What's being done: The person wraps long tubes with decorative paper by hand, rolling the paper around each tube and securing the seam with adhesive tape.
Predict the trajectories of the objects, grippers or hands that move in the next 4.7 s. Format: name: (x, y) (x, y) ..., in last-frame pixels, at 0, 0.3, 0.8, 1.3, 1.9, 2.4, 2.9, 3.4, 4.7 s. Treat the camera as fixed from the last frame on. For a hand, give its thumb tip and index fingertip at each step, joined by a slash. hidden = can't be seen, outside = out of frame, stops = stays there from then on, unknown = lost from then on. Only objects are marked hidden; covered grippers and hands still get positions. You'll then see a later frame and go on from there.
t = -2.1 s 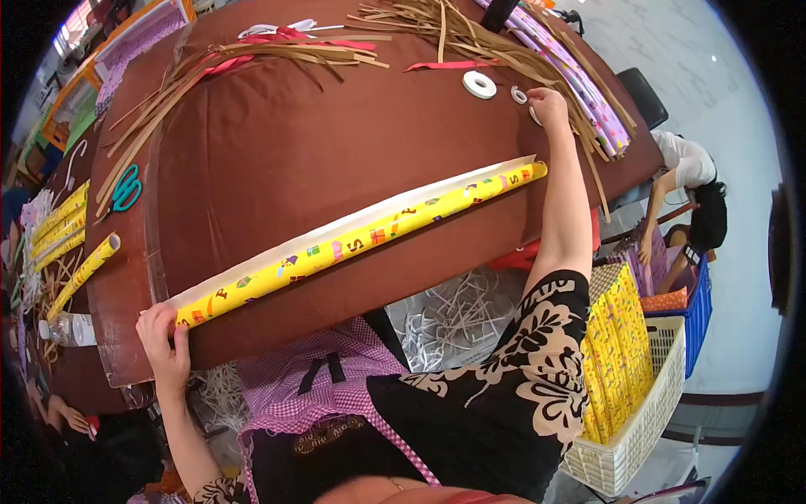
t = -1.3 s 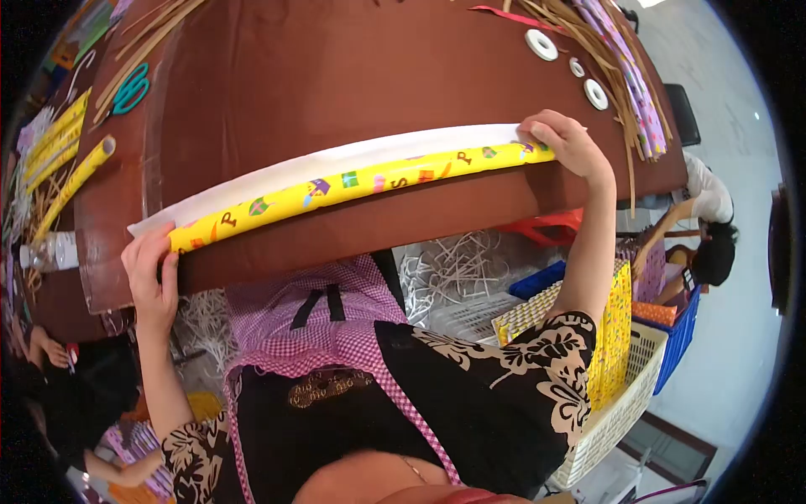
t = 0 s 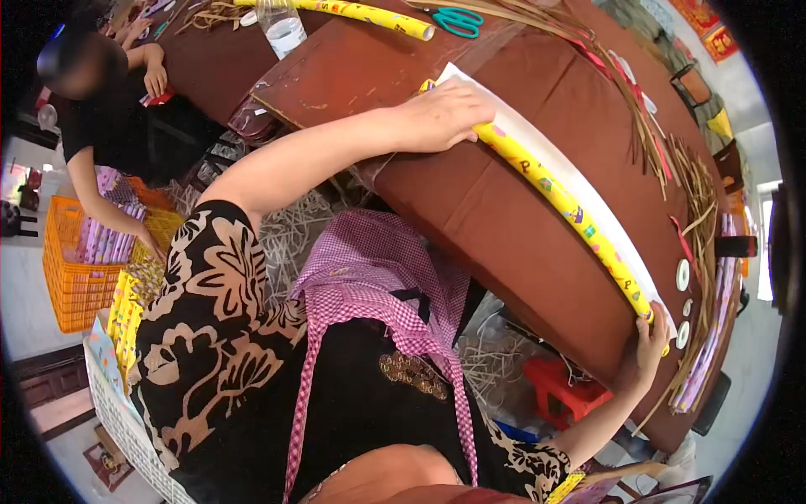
tube in yellow patterned wrapping paper: (573, 212) (561, 213) (546, 203) (564, 220) (603, 262) (601, 259) (584, 225) (553, 212) (520, 212)
small white tape roll: (688, 307) (688, 307) (688, 307) (688, 307) (688, 307) (697, 295) (663, 152) (513, 96) (496, 126)
left hand: (474, 140)/(483, 124) (466, 154)/(470, 138) (478, 170)/(479, 157) (477, 164)/(479, 151) (457, 158)/(482, 144) (458, 158)/(482, 142) (473, 166)/(490, 145) (473, 165)/(488, 152) (444, 109)/(449, 94)
right hand: (643, 320)/(653, 303) (650, 314)/(653, 302) (578, 209)/(571, 202) (664, 279)/(663, 284) (701, 311)/(704, 309) (694, 302)/(696, 304) (659, 170)/(663, 160) (518, 108)/(510, 105) (498, 145)/(486, 136)

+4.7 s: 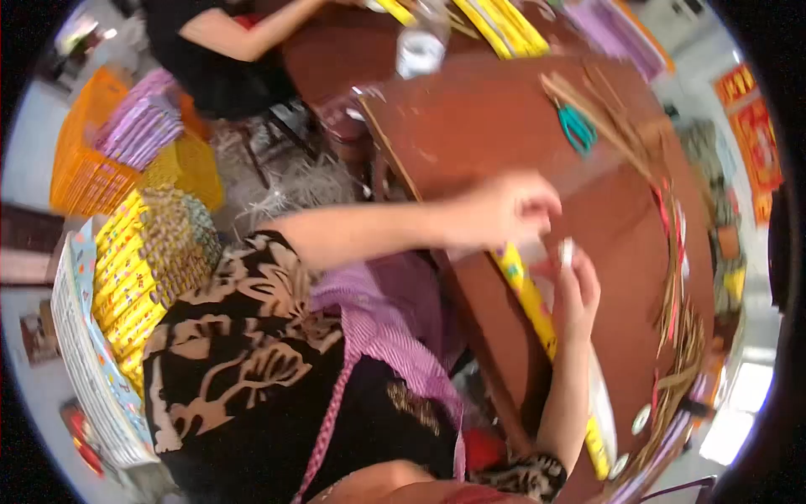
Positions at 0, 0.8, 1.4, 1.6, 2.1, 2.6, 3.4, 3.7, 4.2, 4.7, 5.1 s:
small white tape roll: (567, 253) (540, 244) (563, 260) (563, 264) (560, 270) (559, 290) (555, 294) (554, 293) (552, 298) stops
left hand: (544, 229)/(552, 216) (537, 251)/(550, 245) (525, 219)/(522, 217) (526, 218)/(521, 216) (523, 225)/(519, 220) (516, 229)/(514, 223) (513, 225)/(514, 219) (514, 224)/(512, 217) (514, 230)/(511, 223) (515, 233)/(508, 227) (513, 233)/(505, 226)
right hand: (560, 266)/(553, 253) (549, 270)/(545, 264) (554, 266)/(558, 265) (552, 265)/(558, 263) (548, 276)/(559, 272) (551, 284)/(558, 280) (552, 286)/(552, 279) (551, 285)/(551, 277) (550, 290)/(551, 285) stops

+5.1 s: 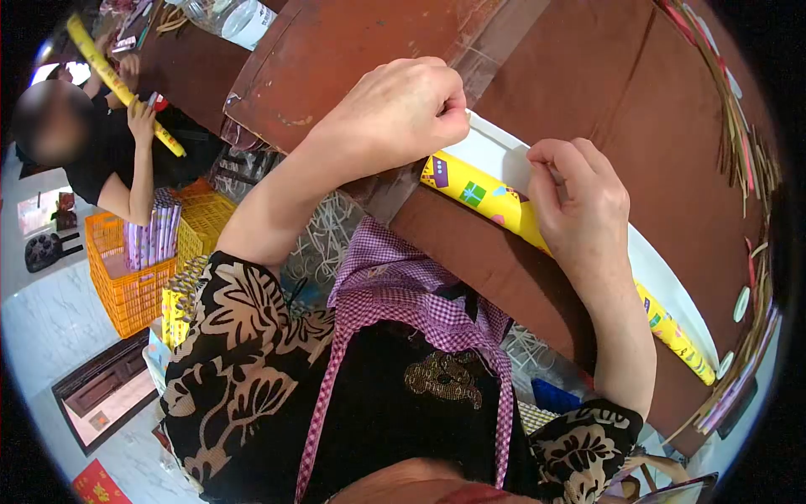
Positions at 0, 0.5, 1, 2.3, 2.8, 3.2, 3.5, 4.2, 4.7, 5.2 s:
left hand: (452, 114)/(443, 110) (452, 111)/(445, 108) (439, 93)/(435, 88) (465, 81)/(472, 89) (456, 84)/(464, 88) (456, 91)/(466, 92) (460, 88)/(467, 93) (481, 81)/(483, 87) (488, 82)/(493, 90) (432, 85)/(459, 82)
right hand: (548, 165)/(544, 157) (550, 171)/(543, 162) (542, 174)/(535, 157) (578, 156)/(569, 147) (564, 161)/(554, 152) (565, 165)/(557, 151) (569, 166)/(560, 147) (530, 179)/(520, 152) (556, 187)/(561, 164) (547, 177)/(542, 157)

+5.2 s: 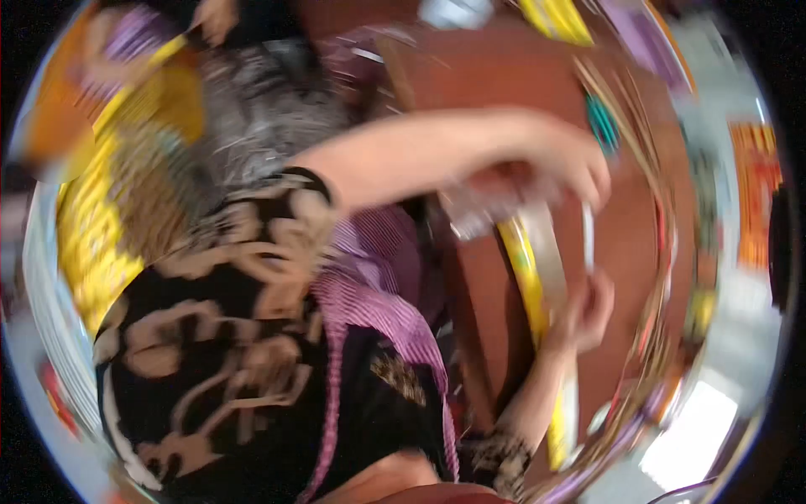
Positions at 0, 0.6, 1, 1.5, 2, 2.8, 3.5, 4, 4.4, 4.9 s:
small white tape roll: hidden (577, 309) (563, 275) (554, 280) hidden hidden hidden hidden hidden hidden
left hand: (587, 210)/(585, 213) (550, 220)/(544, 222) (538, 203)/(534, 196) (536, 204)/(527, 197) (524, 212)/(523, 206) (522, 212)/(521, 205) (514, 211)/(511, 202) (512, 213)/(508, 203) (511, 215)/(506, 204) (506, 213)/(499, 196)
right hand: (582, 283)/(588, 273) (577, 280)/(583, 277) (561, 265)/(562, 258) (553, 276)/(557, 269) (544, 287)/(548, 280) (537, 287)/(543, 280) (532, 284)/(538, 279) (532, 287)/(536, 279) (529, 285)/(532, 278) (528, 278)/(528, 273)

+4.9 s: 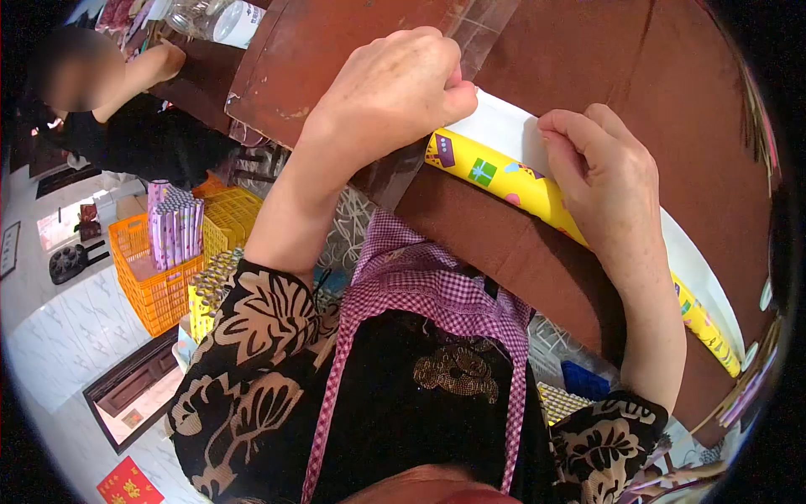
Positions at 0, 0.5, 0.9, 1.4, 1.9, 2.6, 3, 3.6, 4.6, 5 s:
tube in yellow patterned wrapping paper: (569, 224) (569, 224) (569, 224) (572, 227) (629, 253) (631, 250) (633, 253) (641, 255) (649, 263) (656, 267)
left hand: (457, 86)/(435, 78) (421, 69)/(407, 59) (446, 109)/(462, 90) (476, 144)/(485, 110) (526, 172)/(529, 124) (523, 166)/(525, 119) (520, 161)/(526, 117) (516, 168)/(536, 125) (508, 181)/(531, 122) (526, 194)/(526, 118)
right hand: (554, 136)/(553, 128) (550, 131)/(545, 118) (549, 128)/(547, 121) (553, 131)/(546, 119) (553, 124)/(547, 112) (629, 149)/(632, 134) (675, 203)/(677, 196) (683, 225)/(685, 214) (678, 226)/(679, 217) (677, 220)/(677, 214)

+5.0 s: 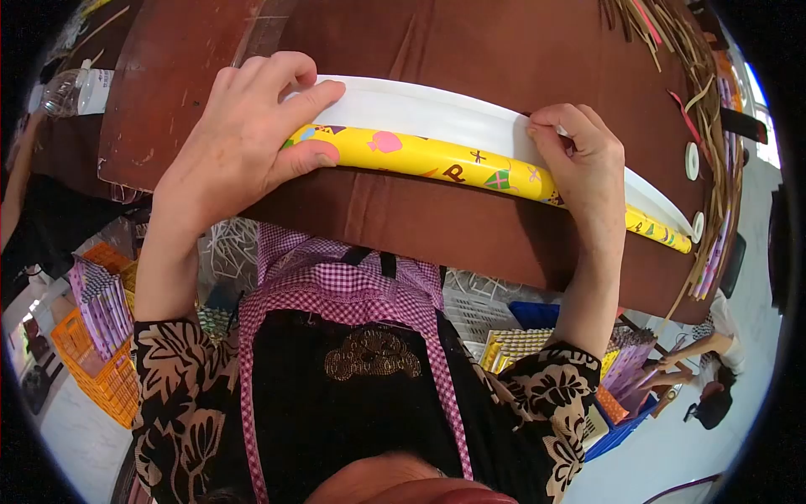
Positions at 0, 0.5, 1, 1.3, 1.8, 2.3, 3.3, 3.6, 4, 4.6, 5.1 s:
tube in yellow patterned wrapping paper: (495, 174) (498, 171) (508, 167) (512, 158) (478, 133) (511, 141) (466, 128) (458, 132) (453, 139) stops
small white tape roll: (562, 131) (559, 125) (554, 119) (552, 114) (526, 95) (553, 108) hidden hidden hidden hidden hidden
left hand: (333, 159)/(329, 88) (423, 139)/(412, 99) (481, 151)/(474, 109) (468, 169)/(453, 139) (430, 130)/(426, 118) (464, 135)/(457, 122) (393, 129)/(384, 105) (385, 132)/(375, 105) (424, 127)/(405, 87) (419, 131)/(396, 89) (406, 134)/(406, 85)
right hand: (542, 127)/(539, 121) (539, 123)/(541, 115) (535, 115)/(536, 106) (535, 109)/(536, 100) (511, 92)/(514, 87) (535, 106)/(535, 100) (470, 80)/(472, 70) (467, 83)/(472, 78) (464, 86)/(463, 77) (503, 81)/(505, 67) (540, 92)/(532, 65)

